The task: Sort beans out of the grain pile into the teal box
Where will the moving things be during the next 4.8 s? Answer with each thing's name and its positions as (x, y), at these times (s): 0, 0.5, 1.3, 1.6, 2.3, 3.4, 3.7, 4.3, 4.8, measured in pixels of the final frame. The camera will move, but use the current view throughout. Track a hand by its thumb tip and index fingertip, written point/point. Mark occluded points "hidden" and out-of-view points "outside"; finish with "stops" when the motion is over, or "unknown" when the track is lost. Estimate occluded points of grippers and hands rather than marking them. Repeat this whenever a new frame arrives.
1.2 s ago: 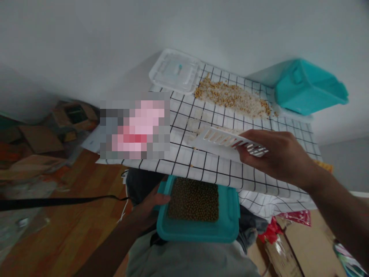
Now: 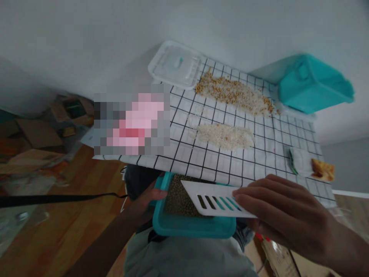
white slotted plastic scraper: (219, 200) (262, 134) (256, 146) (257, 158) (263, 136) (248, 122) (255, 132) (257, 138) (258, 154)
teal box with beans: (194, 207) (202, 210) (208, 214) (210, 213) stops
left hand: (167, 194)/(178, 179) (174, 198)/(181, 181) (181, 199)/(190, 184) (182, 198)/(191, 184) (185, 194)/(190, 181) (183, 195)/(188, 178) (184, 194)/(189, 179) (187, 194)/(190, 178) (186, 195)/(192, 181)
right hand: (253, 219)/(239, 205) (280, 138)/(278, 136) (275, 155)/(272, 152) (273, 167)/(268, 164) (279, 144)/(275, 141) (262, 122)/(256, 121) (274, 135)/(266, 130) (273, 148)/(267, 144) (275, 165)/(269, 160)

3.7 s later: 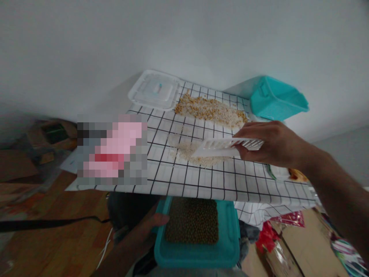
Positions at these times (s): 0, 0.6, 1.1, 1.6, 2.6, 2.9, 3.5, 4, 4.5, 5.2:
white slotted plastic scraper: (225, 148) (229, 154) (231, 168) (237, 172) (250, 194) (240, 143) (236, 152) (234, 143) (236, 142) (236, 150)
teal box with beans: (197, 232) (198, 230) (199, 231) (203, 229) (211, 230) (212, 231) (209, 232) (209, 232) (189, 231) (200, 229)
left hand: (169, 216)/(176, 198) (171, 216)/(177, 196) (171, 216)/(179, 200) (176, 216)/(181, 198) (185, 216)/(191, 200) (185, 215)/(189, 199) (181, 218)/(187, 200) (182, 219)/(187, 200) (162, 220)/(172, 202) (172, 216)/(180, 202)
right hand: (241, 150)/(234, 146) (242, 161)/(237, 158) (246, 177)/(240, 173) (249, 182)/(245, 178) (265, 201)/(258, 194) (253, 149)/(251, 147) (249, 152)/(244, 148) (246, 144)/(243, 142) (250, 145)/(245, 141) (251, 151)/(245, 147)

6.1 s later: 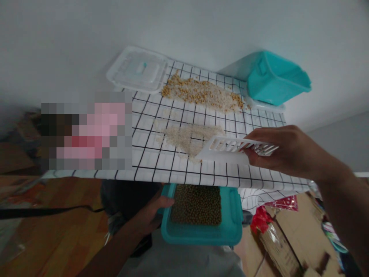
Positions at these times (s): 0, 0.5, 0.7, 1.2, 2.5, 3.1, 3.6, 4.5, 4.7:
white slotted plastic scraper: (234, 151) (240, 156) (242, 159) (253, 165) hidden (357, 109) (358, 115) (223, 134) (207, 117)
teal box with beans: (201, 214) (203, 213) (204, 213) (212, 214) hidden (316, 112) (304, 114) stops
right hand: (249, 155)/(246, 150) (252, 161)/(250, 156) (257, 163)/(256, 157) (265, 170)/(265, 164) unknown

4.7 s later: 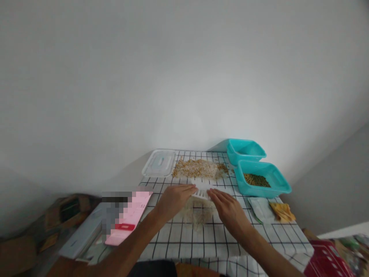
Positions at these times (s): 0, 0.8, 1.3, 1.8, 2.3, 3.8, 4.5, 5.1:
white slotted plastic scraper: (203, 192) (205, 186) (207, 188) (207, 184) (207, 179) (206, 181) (208, 175) (210, 176)
left hand: (192, 194)/(200, 190) (191, 191)/(199, 187) (193, 194)/(200, 190) (194, 189)/(200, 186) (195, 184)/(201, 181) (197, 184)/(202, 181) (202, 176)/(201, 176) (202, 175)/(200, 178)
right hand: (217, 203)/(209, 193) (217, 194)/(208, 186) (219, 198)/(209, 190) (218, 194)/(210, 185) (218, 187)/(209, 180) (218, 186)/(211, 182) (217, 175)/(214, 175) (217, 175)/(217, 176)

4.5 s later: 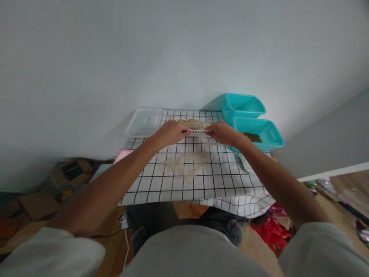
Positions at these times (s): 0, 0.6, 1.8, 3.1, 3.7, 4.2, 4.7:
white slotted plastic scraper: (197, 133) (200, 134) (193, 141) (199, 130) (203, 132) (202, 132) (200, 132)
left hand: (191, 133)/(190, 134) (190, 133)/(188, 136) (178, 140)/(178, 143) (186, 129)/(186, 131) (190, 130)/(188, 133) stops
right hand: (207, 133)/(205, 134) (208, 132)/(208, 134) (199, 137)/(200, 139) (204, 127)/(204, 128) (209, 129)/(208, 130) stops

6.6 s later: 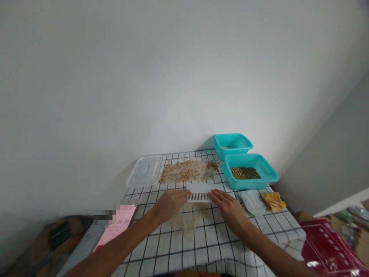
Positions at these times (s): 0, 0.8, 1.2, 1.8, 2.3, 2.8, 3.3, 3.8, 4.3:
white slotted plastic scraper: (202, 193) (190, 206) (189, 194) (189, 193) (186, 211) (196, 206) (198, 189) (200, 189) (193, 194)
left hand: (185, 200)/(192, 196) (170, 215)/(178, 208) (173, 199)/(180, 194) (173, 200)/(181, 195) (168, 219)/(176, 212) (179, 215)/(187, 208) (184, 196)/(191, 192) unknown
right hand: (221, 203)/(208, 195) (211, 216)/(197, 209) (207, 201)/(196, 195) (207, 200)/(197, 195) (208, 220)/(195, 214) (217, 215)/(205, 207) (216, 195)/(206, 189) (218, 196)/(207, 190) (212, 199)/(201, 193)

